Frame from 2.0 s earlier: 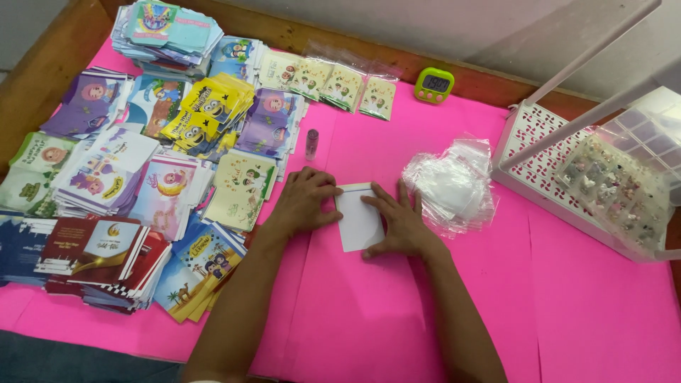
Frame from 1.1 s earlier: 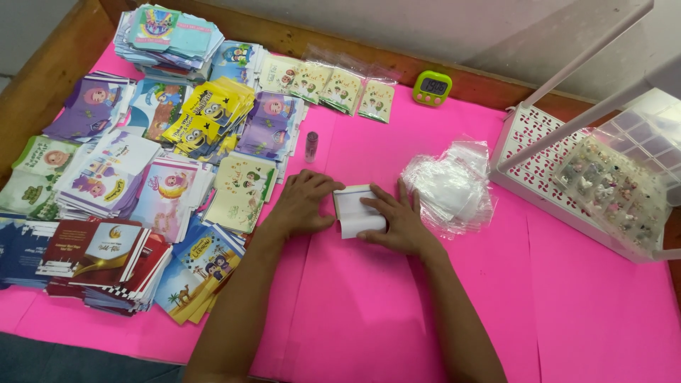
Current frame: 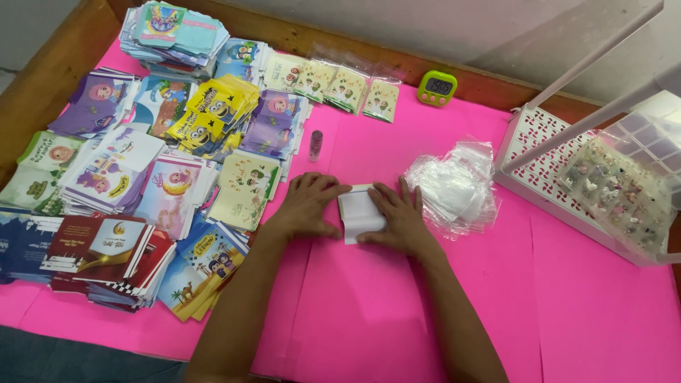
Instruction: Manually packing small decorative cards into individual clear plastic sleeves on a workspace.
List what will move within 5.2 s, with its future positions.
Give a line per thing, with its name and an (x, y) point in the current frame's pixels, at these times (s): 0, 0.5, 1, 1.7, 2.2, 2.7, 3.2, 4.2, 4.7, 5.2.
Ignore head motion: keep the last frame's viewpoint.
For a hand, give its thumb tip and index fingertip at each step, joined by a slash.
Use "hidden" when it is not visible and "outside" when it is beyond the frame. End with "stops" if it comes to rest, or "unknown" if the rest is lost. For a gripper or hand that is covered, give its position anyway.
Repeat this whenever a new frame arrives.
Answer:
cream illustrated folded card: (361, 213) (361, 208) (361, 198) (358, 200) (358, 200) (357, 200) (359, 203) (371, 189) (375, 186) (365, 185)
left hand: (338, 236)/(348, 190) (345, 223)/(348, 216) (339, 210)/(349, 171) (345, 198)/(345, 182) (346, 203)/(344, 184) (340, 197)/(339, 186) (341, 197)/(340, 192) (366, 195)/(370, 189) (356, 190)/(367, 183) (350, 194)/(355, 165)
right hand: (358, 244)/(369, 192) (369, 217)/(369, 191) (370, 208)/(383, 173) (367, 211)/(360, 193) (367, 212)/(360, 193) (367, 212)/(361, 194) (366, 212)/(368, 182) (374, 207)/(387, 178) (388, 201)/(391, 176) (376, 201)/(382, 181)

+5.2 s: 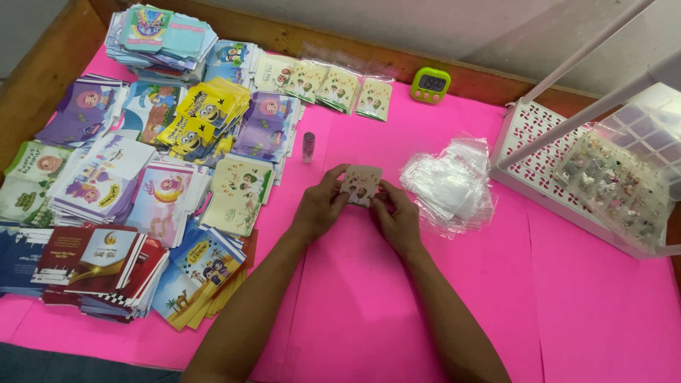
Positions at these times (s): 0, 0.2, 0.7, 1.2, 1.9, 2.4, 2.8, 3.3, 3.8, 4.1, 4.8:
cream illustrated folded card: (360, 185) (360, 184) (363, 191) (364, 189) (361, 188) (361, 188) (361, 189) (361, 190) (361, 190) (357, 188) (357, 206)
clear plastic sleeve: hidden hidden hidden hidden hidden hidden (419, 183) (422, 185) (390, 191) (368, 194) (368, 200)
left hand: (345, 195)/(349, 166) (345, 193)/(343, 161) (347, 197)/(346, 162) (345, 195)/(345, 162) (345, 190)/(351, 185) (344, 192)/(349, 186) (345, 192)/(351, 186) (344, 192)/(350, 187) (344, 191)/(351, 188) (351, 190)/(352, 189) (349, 198)/(350, 199)
right hand: (371, 200)/(377, 181) (374, 198)/(379, 178) (372, 196)/(372, 189) (380, 194)/(379, 179) (387, 192)/(388, 182) (387, 196)/(414, 184) (406, 199)/(405, 194) (406, 193)/(406, 189) (386, 196)/(385, 191) (365, 204)/(369, 207) (380, 193)/(380, 182)

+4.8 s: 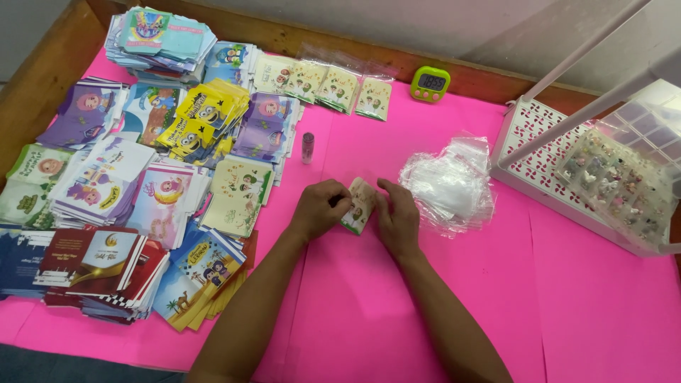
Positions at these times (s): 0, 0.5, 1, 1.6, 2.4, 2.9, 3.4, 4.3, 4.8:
cream illustrated folded card: (358, 205) (357, 209) (358, 207) (358, 209) (360, 202) (363, 172) (365, 165) (350, 190) (338, 184)
clear plastic sleeve: (368, 200) (369, 202) (375, 210) (377, 226) (379, 229) (373, 228) (373, 225) (374, 235) (369, 232)
left hand: (349, 198)/(350, 199) (347, 202)/(349, 204) (352, 199)/(351, 200) (353, 203)/(349, 206) (354, 197)/(352, 201) (349, 189)/(353, 171) (348, 192)/(352, 170) (345, 190)/(337, 156) (332, 190)/(322, 153)
right hand: (380, 193)/(380, 182) (370, 197)/(376, 181) (385, 191)/(385, 184) (374, 209)/(373, 197) (370, 202)/(372, 200) (368, 202)/(373, 203) (367, 201)/(371, 199) (360, 213)/(361, 205) (363, 211)/(366, 206)

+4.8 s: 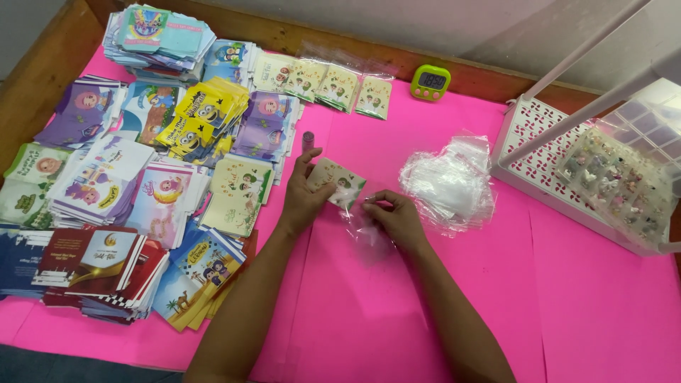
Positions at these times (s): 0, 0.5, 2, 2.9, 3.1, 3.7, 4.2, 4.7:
cream illustrated folded card: (336, 183) (336, 180) (345, 202) (358, 196) (357, 197) (357, 203) (357, 214) (357, 211)
clear plastic sleeve: (368, 231) (362, 234) (368, 234) (367, 219) (361, 222) (358, 223) (358, 222) (357, 215)
left hand: (331, 188)/(321, 151) (330, 186)/(322, 149) (333, 201)/(348, 174) (345, 202)/(349, 167) (342, 199)/(347, 164) (338, 198)/(349, 175) (340, 198)/(354, 186) (348, 194)/(345, 166)
right hand: (362, 210)/(365, 205) (356, 214)/(356, 209) (363, 213)/(370, 197) (370, 198)/(381, 190) (376, 209)/(376, 189) (372, 210)/(369, 197) stops

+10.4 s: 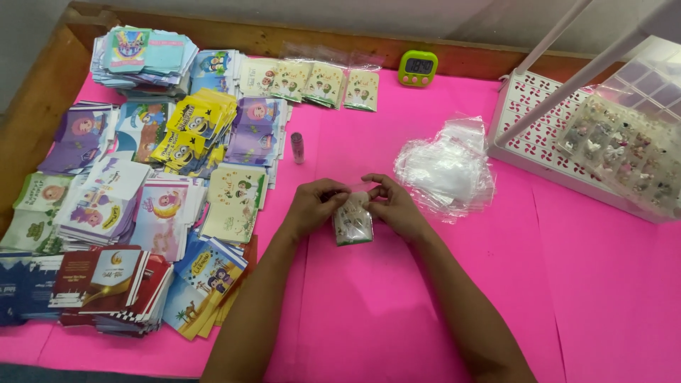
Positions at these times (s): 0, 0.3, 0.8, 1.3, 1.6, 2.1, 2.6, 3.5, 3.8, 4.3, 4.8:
cream illustrated folded card: (352, 218) (350, 217) (352, 218) (351, 212) (350, 208) (351, 203) (356, 191) (361, 177) (357, 170) (357, 128) (361, 95)
clear plastic sleeve: (352, 213) (350, 212) (352, 212) (351, 204) (350, 199) (352, 193) (358, 182) (364, 168) (359, 161) (359, 120) (363, 88)
left hand: (347, 195)/(351, 189) (348, 195)/(350, 189) (348, 195)/(351, 187) (345, 194)/(341, 164) (338, 190)/(334, 158) (338, 195)/(331, 156) (338, 188)/(324, 153) (335, 189)/(323, 154) (334, 184)/(322, 154) (334, 186)/(328, 159) (335, 187)/(335, 169)
right hand: (366, 209)/(363, 178) (365, 208)/(363, 176) (366, 206)/(363, 178) (369, 203)/(366, 175) (366, 205)/(368, 173) (367, 203)/(368, 175) (370, 199)/(372, 172) (372, 198)/(376, 178) (360, 202)/(362, 191) (363, 154)/(360, 151) (367, 125)/(364, 108)

